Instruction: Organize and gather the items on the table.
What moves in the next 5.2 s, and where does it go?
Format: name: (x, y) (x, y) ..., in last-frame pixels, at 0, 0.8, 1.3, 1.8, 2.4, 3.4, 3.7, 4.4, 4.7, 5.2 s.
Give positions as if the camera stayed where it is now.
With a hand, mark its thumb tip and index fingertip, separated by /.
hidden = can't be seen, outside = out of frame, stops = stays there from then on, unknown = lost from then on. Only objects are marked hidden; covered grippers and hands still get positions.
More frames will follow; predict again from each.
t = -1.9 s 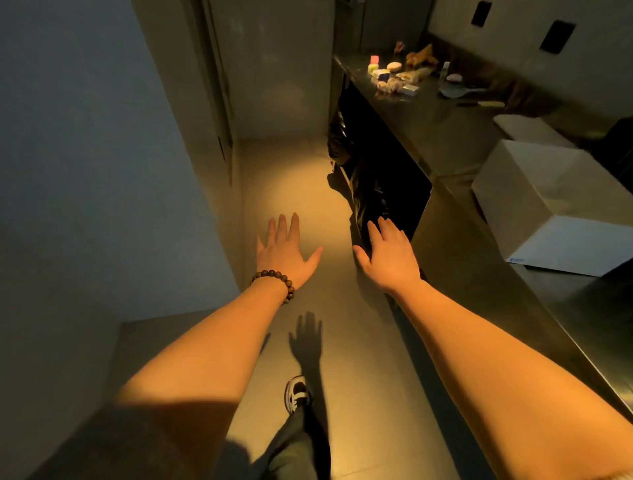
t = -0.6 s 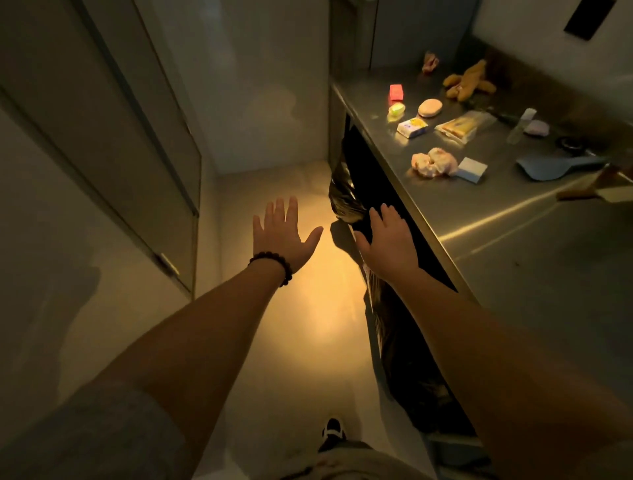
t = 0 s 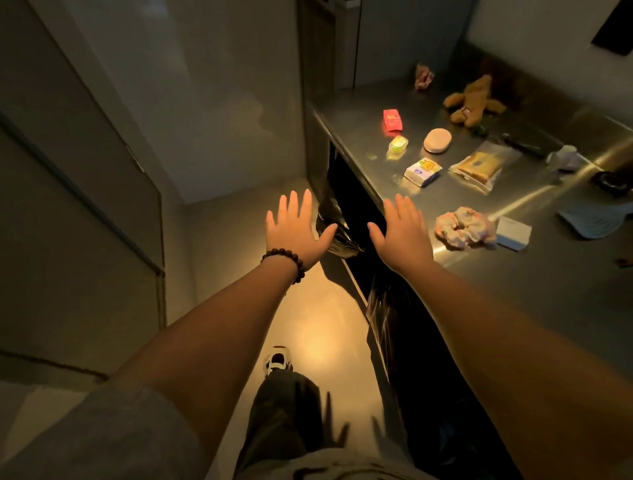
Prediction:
bright pink packet: (393, 121) (393, 121) (393, 121) (393, 121) (401, 121) (481, 133) (494, 134) stops
pink oval case: (437, 141) (437, 141) (437, 141) (437, 141) (435, 139) (499, 158) (512, 156) (513, 151) stops
small green wrapped cup: (398, 146) (398, 146) (398, 146) (398, 146) (400, 144) (474, 152) (487, 152) stops
yellow item in clear bag: (485, 165) (485, 165) (485, 165) (485, 165) (485, 165) (528, 161) (541, 161) (540, 167) stops
left hand: (333, 223)/(307, 192) (389, 135)/(391, 111) (433, 127)/(435, 107) (418, 116)/(425, 101) (405, 137)/(405, 112) (482, 146)/(488, 128) (496, 147)/(501, 129) (452, 96)/(452, 84) (430, 85)/(424, 63) (427, 86)/(434, 73)
right hand: (372, 221)/(388, 198) (422, 153)/(449, 149) (462, 151)/(492, 148) (437, 135)/(467, 126) (413, 149)/(437, 141) (484, 166)/(505, 164) (497, 161)/(519, 161) (460, 105)/(480, 94) (455, 88)/(471, 76) (471, 98)/(480, 81)

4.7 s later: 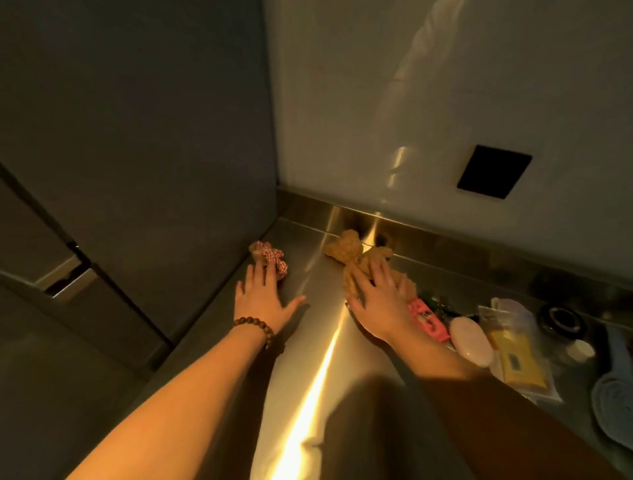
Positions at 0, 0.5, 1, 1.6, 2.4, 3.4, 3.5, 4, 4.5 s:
brown teddy bear: (366, 264) (367, 262) (384, 245) outside outside outside stops
red and white braided hair tie: (269, 258) (278, 255) (324, 238) (557, 308) outside (630, 367) stops
left hand: (305, 294)/(269, 256) (282, 265)/(279, 244) (322, 249)/(322, 226) (544, 320)/(555, 285) outside outside outside outside outside/(597, 453)
right hand: (347, 289)/(352, 259) (354, 267)/(348, 240) (376, 247)/(371, 216) outside outside outside outside outside outside

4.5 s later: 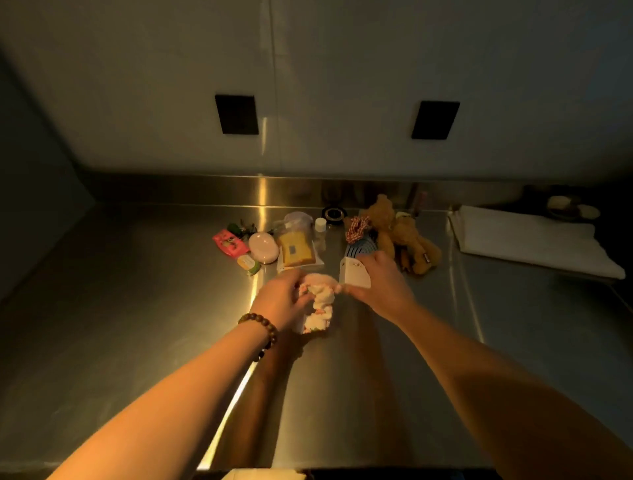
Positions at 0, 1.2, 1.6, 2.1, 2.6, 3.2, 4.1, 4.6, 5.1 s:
brown teddy bear: (401, 234) (401, 234) (401, 234) (401, 234) (401, 234) (401, 234) (401, 234) (386, 225) (391, 229)
pale pink scrunchie: (316, 302) (296, 217) (303, 210) stops
white square charger: (356, 273) (326, 215) (343, 210) stops
bright pink packet: (230, 243) (230, 243) (230, 243) (232, 244) (261, 232) (267, 223) (269, 231) stops
pink oval case: (263, 247) (263, 247) (263, 247) (263, 246) (284, 233) (291, 233) stops
small green wrapped cup: (248, 263) hidden hidden (246, 261) (276, 251) (279, 251) stops
cartoon tissue pack: (289, 282) (289, 282) (289, 282) (294, 280) (299, 279) (312, 270) stops
yellow item in clear bag: (297, 247) (297, 247) (297, 247) (297, 247) (317, 236) stops
dark green keychain: (242, 230) (242, 230) (242, 230) (242, 230) (262, 215) stops
left hand: (315, 292)/(309, 276) (292, 208)/(279, 197) (278, 221)/(254, 200) (258, 254)/(228, 230) (285, 246)/(268, 220) (294, 241)/(279, 225) (405, 267)/(394, 229) (401, 251)/(381, 225) (430, 262)/(405, 235)
right hand: (345, 286)/(355, 255) (320, 208)/(325, 190) (295, 221)/(293, 195) (259, 281)/(254, 250) (281, 263)/(280, 236) (300, 251)/(301, 235) (409, 257)/(423, 227) (396, 247)/(401, 226) (444, 258)/(443, 244)

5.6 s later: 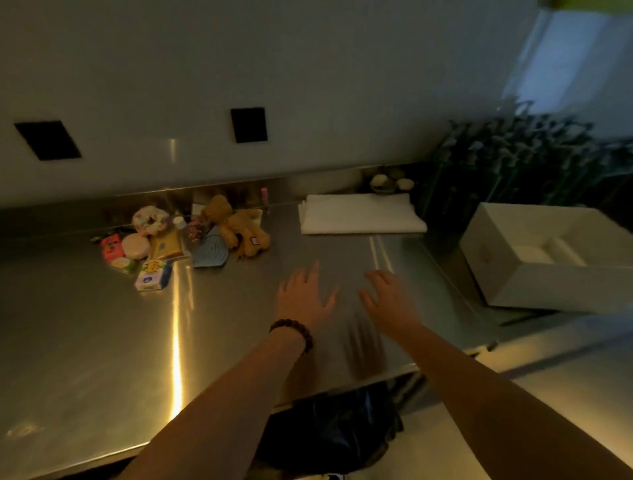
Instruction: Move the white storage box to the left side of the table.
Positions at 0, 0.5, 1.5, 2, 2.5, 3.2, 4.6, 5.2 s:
white storage box: (554, 257) (554, 257) (550, 257) (547, 258) (469, 250) (163, 309) outside outside
left hand: (336, 284)/(313, 257) (499, 288)/(467, 256) (550, 240)/(492, 211) (544, 235)/(485, 215) (470, 236)/(403, 216) (78, 324)/outside outside outside
right hand: (362, 289)/(367, 273) (531, 291)/(533, 274) (598, 253)/(613, 218) (597, 249)/(607, 218) (516, 235)/(518, 194) (205, 278)/(208, 225) (6, 267)/(7, 226) outside

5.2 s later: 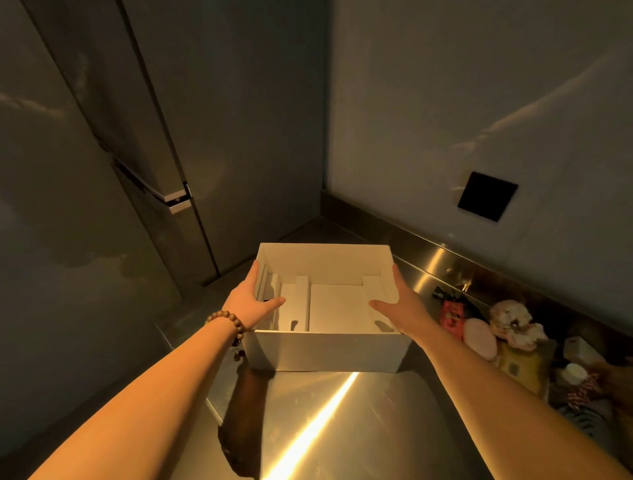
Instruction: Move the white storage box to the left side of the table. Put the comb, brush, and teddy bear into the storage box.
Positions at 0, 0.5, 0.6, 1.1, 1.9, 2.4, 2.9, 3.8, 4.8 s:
brown teddy bear: (618, 401) (618, 401) (618, 401) (618, 401) outside outside outside outside (577, 437)
light blue hairbrush: (589, 424) (589, 424) (589, 424) (589, 424) (596, 434) (591, 442) outside outside (473, 378)
left hand: (286, 295)/(257, 258) (320, 289)/(300, 254) (347, 296)/(329, 257) (519, 397)/(505, 340) outside/(609, 419) outside/(615, 433) outside outside/(538, 477) (497, 445)/(463, 357)
right hand: (369, 301)/(385, 262) (390, 308)/(409, 277) (403, 320)/(422, 287) (569, 464)/(601, 430) outside outside outside outside (568, 455)/(592, 411)

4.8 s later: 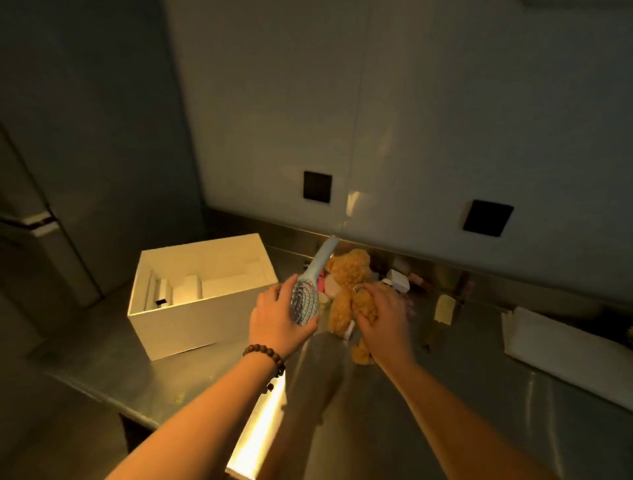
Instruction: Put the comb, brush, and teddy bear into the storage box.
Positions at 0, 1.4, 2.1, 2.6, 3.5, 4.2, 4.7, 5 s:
brown teddy bear: (356, 297) (198, 271) (209, 275) (201, 269) stops
light blue hairbrush: (308, 290) (129, 231) (164, 227) (178, 246) (202, 265) (186, 257) stops
left hand: (319, 317)/(295, 275) (149, 255)/(126, 225) (178, 253)/(161, 221) (183, 267)/(182, 231) (199, 282)/(197, 258) (199, 256)/(188, 240) (252, 256)/(246, 243) (311, 279)/(308, 259)
right hand: (356, 309)/(363, 282) (204, 271)/(196, 267) (211, 267)/(206, 262) (205, 243)/(199, 233) (222, 264)/(220, 258) (225, 250)/(229, 238) (270, 259)/(279, 247) (329, 291)/(338, 280)

